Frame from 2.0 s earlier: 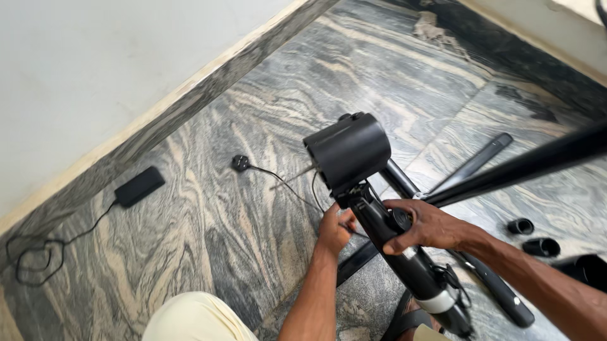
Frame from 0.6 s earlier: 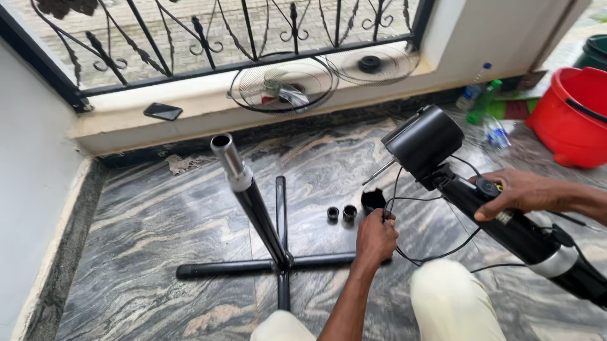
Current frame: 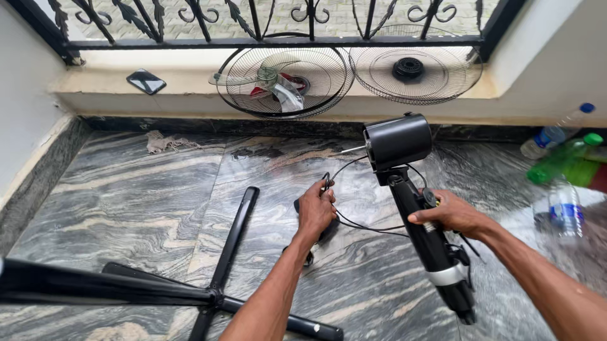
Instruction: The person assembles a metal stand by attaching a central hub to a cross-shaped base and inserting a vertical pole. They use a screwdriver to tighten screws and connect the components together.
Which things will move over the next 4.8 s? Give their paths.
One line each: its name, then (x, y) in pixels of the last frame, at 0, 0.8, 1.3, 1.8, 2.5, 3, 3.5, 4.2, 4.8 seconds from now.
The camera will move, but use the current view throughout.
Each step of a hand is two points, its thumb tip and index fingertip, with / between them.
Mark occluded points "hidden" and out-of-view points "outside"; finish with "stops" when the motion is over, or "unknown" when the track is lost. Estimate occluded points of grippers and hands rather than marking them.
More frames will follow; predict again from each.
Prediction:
black fan motor assembly with cord: (413, 208) (375, 167) (373, 168) (381, 163) stops
yellow and black screwdriver: (455, 230) (397, 195) (396, 193) (421, 180) (384, 250) (325, 271) (278, 306) (255, 306) (309, 206)
left hand: (331, 191)/(333, 184) (375, 199)/(346, 183) (366, 205)/(337, 181) (356, 206)/(355, 204) (284, 337)/(274, 308) (231, 337)/(219, 312) (207, 318)/(201, 298) (205, 315)/(197, 282) (214, 303)/(201, 296)
right hand: (411, 218)/(413, 208) (367, 172)/(372, 174) (367, 170)/(369, 174) (409, 174)/(416, 165) (371, 251)/(373, 247) (330, 280)/(321, 269) (268, 313)/(278, 301) (244, 318)/(256, 308) (294, 199)/(297, 198)

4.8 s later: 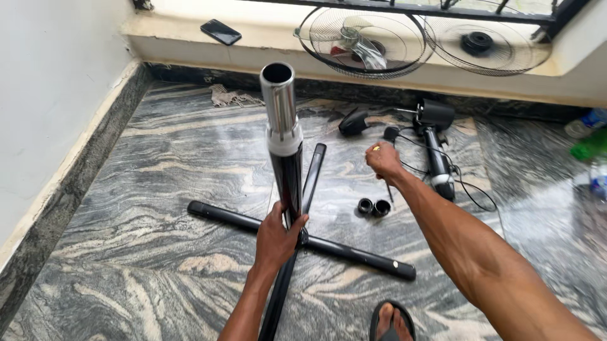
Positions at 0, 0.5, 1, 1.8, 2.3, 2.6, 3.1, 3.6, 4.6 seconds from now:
yellow and black screwdriver: (380, 163) (365, 128) (378, 148) (447, 230) (491, 255) (495, 252) (492, 256) (420, 237) (319, 231)
black notched plastic base cover: (354, 123) (350, 111) (369, 133) (445, 209) (492, 234) (492, 231) (494, 236) stops
pair of black plastic collars: (373, 207) (373, 207) (373, 207) (373, 207) (441, 224) (454, 226) stops
left hand: (306, 217)/(291, 210) (288, 231)/(278, 231) (344, 266)/(333, 260) (387, 217)/(374, 186) (446, 236)/(444, 217) (450, 242)/(450, 206) (436, 234)/(419, 204) (322, 259)/(314, 251) (296, 275)/(287, 259)
right hand: (368, 153)/(369, 154) (353, 119)/(365, 109) (371, 148)/(374, 145) (442, 226)/(446, 223) (486, 251)/(489, 248) (490, 248)/(494, 244) (485, 253)/(500, 238) (418, 234)/(422, 233) (314, 237)/(320, 225)

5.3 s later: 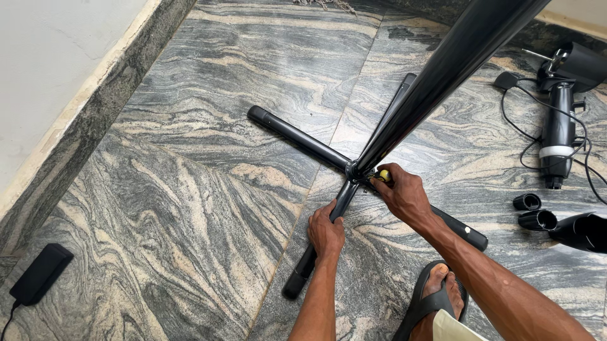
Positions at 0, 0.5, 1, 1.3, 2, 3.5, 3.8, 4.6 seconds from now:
yellow and black screwdriver: (380, 174) (378, 173) (371, 177) (373, 177) (380, 183) (335, 175) stops
left hand: (341, 219)/(334, 202) (341, 219)/(334, 201) (342, 218)/(335, 201) (343, 218)/(335, 202) (338, 202)/(333, 192) (341, 176)/(337, 160) (341, 175)/(341, 161) (341, 176)/(341, 162)
right hand: (374, 180)/(381, 170) (370, 178)/(381, 171) (369, 181)/(374, 176) (372, 176)/(379, 174) (375, 183)/(381, 178) (378, 188)/(377, 176) (367, 203)/(367, 184) (364, 208)/(364, 187)

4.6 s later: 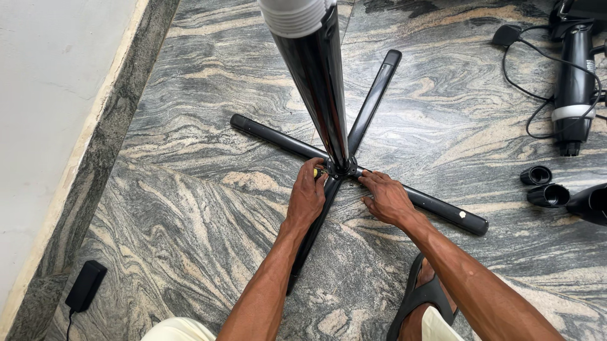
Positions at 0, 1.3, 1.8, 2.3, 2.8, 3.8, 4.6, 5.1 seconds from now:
left hand: (324, 175)/(322, 161) (338, 174)/(325, 156) (333, 173)/(323, 160) (331, 169)/(323, 156) (333, 171)/(321, 154) (337, 175)/(321, 156) (332, 167)/(321, 152) (331, 170)/(321, 159)
right hand: (363, 200)/(363, 178) (360, 201)/(361, 182) (361, 201)/(362, 183) (361, 200)/(361, 182) (362, 201)/(361, 183) (360, 203)/(360, 186) (360, 199)/(356, 185) (356, 196)/(354, 191)

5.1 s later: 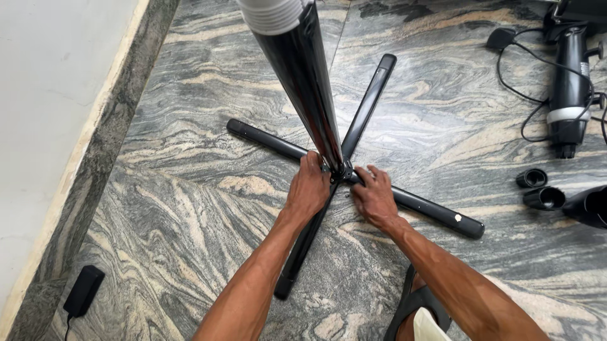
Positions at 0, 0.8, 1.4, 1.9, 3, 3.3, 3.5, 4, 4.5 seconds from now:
yellow and black screwdriver: (324, 169) (326, 172) (320, 165) (317, 166) (318, 166) (311, 185) (339, 211) (383, 216) (395, 219)
small metal bolt: hidden hidden hidden hidden hidden hidden hidden (332, 176) (348, 181)
left hand: (329, 170)/(319, 159) (325, 180)/(320, 166) (324, 169)/(321, 160) (319, 171)/(316, 159) (323, 168)/(314, 158) (309, 173)/(304, 181) (331, 202)/(332, 210) (339, 178)/(332, 173) (353, 182)/(352, 187)
right hand: (355, 195)/(354, 191) (357, 206)/(355, 196) (376, 216)/(368, 212) (440, 176)/(439, 175) (346, 202)/(345, 190) (347, 205)/(348, 201) (350, 197)/(341, 204) (379, 195)/(369, 200) (386, 199)/(379, 200)

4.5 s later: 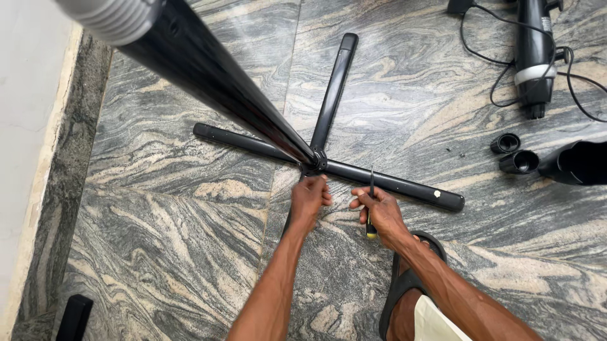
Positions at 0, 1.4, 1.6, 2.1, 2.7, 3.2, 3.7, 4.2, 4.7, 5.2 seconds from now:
yellow and black screwdriver: (371, 212) (435, 200) (471, 181) (471, 158) (483, 180) (487, 190) (509, 206) (484, 170) (474, 159) (492, 179)
small metal bolt: (321, 178) (411, 186) (409, 185) (404, 187) (432, 164) (452, 175) (431, 178) (431, 183) (424, 173) (446, 169)
small metal washer: (462, 154) (462, 154) (462, 154) (462, 154) (452, 163) (457, 174) hidden hidden hidden hidden
small metal nut: (449, 150) (449, 150) (449, 150) (449, 150) (449, 150) (449, 150) (449, 150) (449, 150) (446, 151) (451, 167)
left hand: (325, 179)/(325, 183) (410, 185)/(407, 181) (412, 187)/(411, 181) (406, 189)/(405, 185) (429, 168)/(429, 164) (449, 175)/(451, 174) (431, 181)/(432, 176) (433, 187)/(432, 182) (426, 175)/(426, 172) (444, 170)/(444, 171)
right hand: (359, 193)/(353, 194) (419, 187)/(415, 182) (452, 178)/(456, 175) (467, 163)/(469, 160) (462, 168)/(456, 160) (465, 179)/(463, 172) (488, 186)/(488, 182) (472, 169)/(474, 167) (446, 152)/(450, 151) (452, 175)/(456, 167)

